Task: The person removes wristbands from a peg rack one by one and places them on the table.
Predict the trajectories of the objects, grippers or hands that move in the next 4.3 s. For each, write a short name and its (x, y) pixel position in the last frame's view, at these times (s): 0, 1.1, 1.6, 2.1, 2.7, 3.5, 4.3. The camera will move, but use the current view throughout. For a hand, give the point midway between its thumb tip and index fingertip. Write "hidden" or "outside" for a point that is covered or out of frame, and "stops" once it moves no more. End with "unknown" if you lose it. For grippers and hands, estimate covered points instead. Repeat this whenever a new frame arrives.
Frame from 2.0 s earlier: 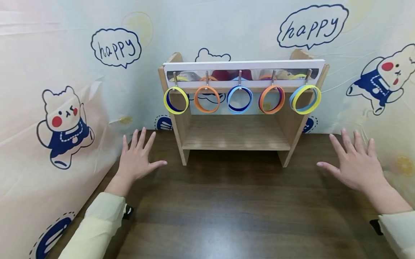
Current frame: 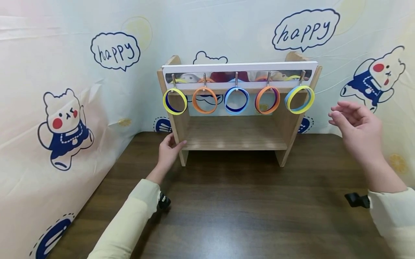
yellow wristband: (301, 100) (301, 100) (302, 101) (303, 101) (306, 100) (306, 96) (289, 113)
right hand: (330, 108) (303, 101) (303, 100) (304, 101) (311, 98) (315, 91) (297, 106)

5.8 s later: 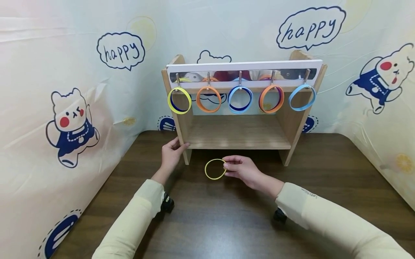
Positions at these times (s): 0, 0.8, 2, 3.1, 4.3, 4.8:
yellow wristband: (216, 169) (203, 177) stops
right hand: (218, 163) (203, 172) (200, 175) (211, 161) (286, 118) (305, 104)

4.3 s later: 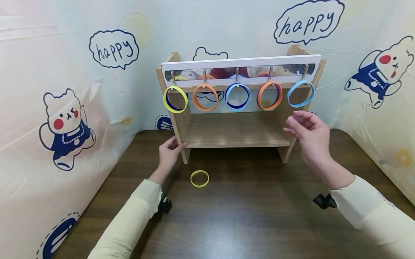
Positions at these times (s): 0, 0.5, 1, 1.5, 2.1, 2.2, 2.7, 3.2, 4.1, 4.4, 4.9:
light blue wristband: (301, 94) (301, 94) (301, 94) (302, 94) (306, 91) (306, 91) (310, 87) (308, 94) (269, 133) (255, 144) (239, 158)
right hand: (285, 116) (304, 100) (302, 97) (304, 96) (314, 90) (315, 88) (322, 83) (321, 85) (275, 123) (259, 135) (241, 149)

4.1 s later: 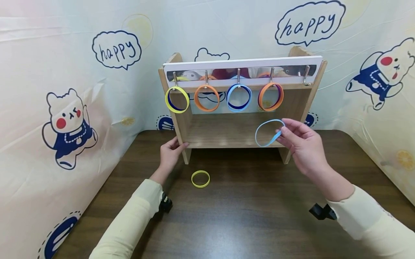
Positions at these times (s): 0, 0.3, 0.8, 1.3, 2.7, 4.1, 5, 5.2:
light blue wristband: (270, 133) (256, 145) (240, 158) (226, 169) (220, 178) stops
right hand: (276, 123) (260, 135) (242, 150) (228, 160) (221, 169) (222, 172) (226, 164) (228, 160)

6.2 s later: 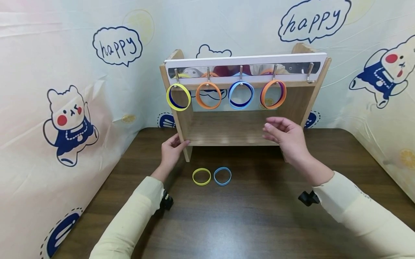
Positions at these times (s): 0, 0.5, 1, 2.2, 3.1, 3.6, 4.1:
right hand: (260, 123) (276, 107) (277, 98) (274, 96) (281, 92) stops

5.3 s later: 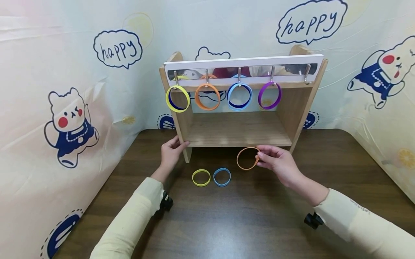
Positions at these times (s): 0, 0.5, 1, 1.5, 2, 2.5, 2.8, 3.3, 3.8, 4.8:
orange wristband: (248, 158) (245, 172) (244, 176) stops
right hand: (251, 151) (248, 167) (247, 170) (246, 172) (245, 173) (245, 173) (247, 170) (256, 149) (269, 121) (273, 96)

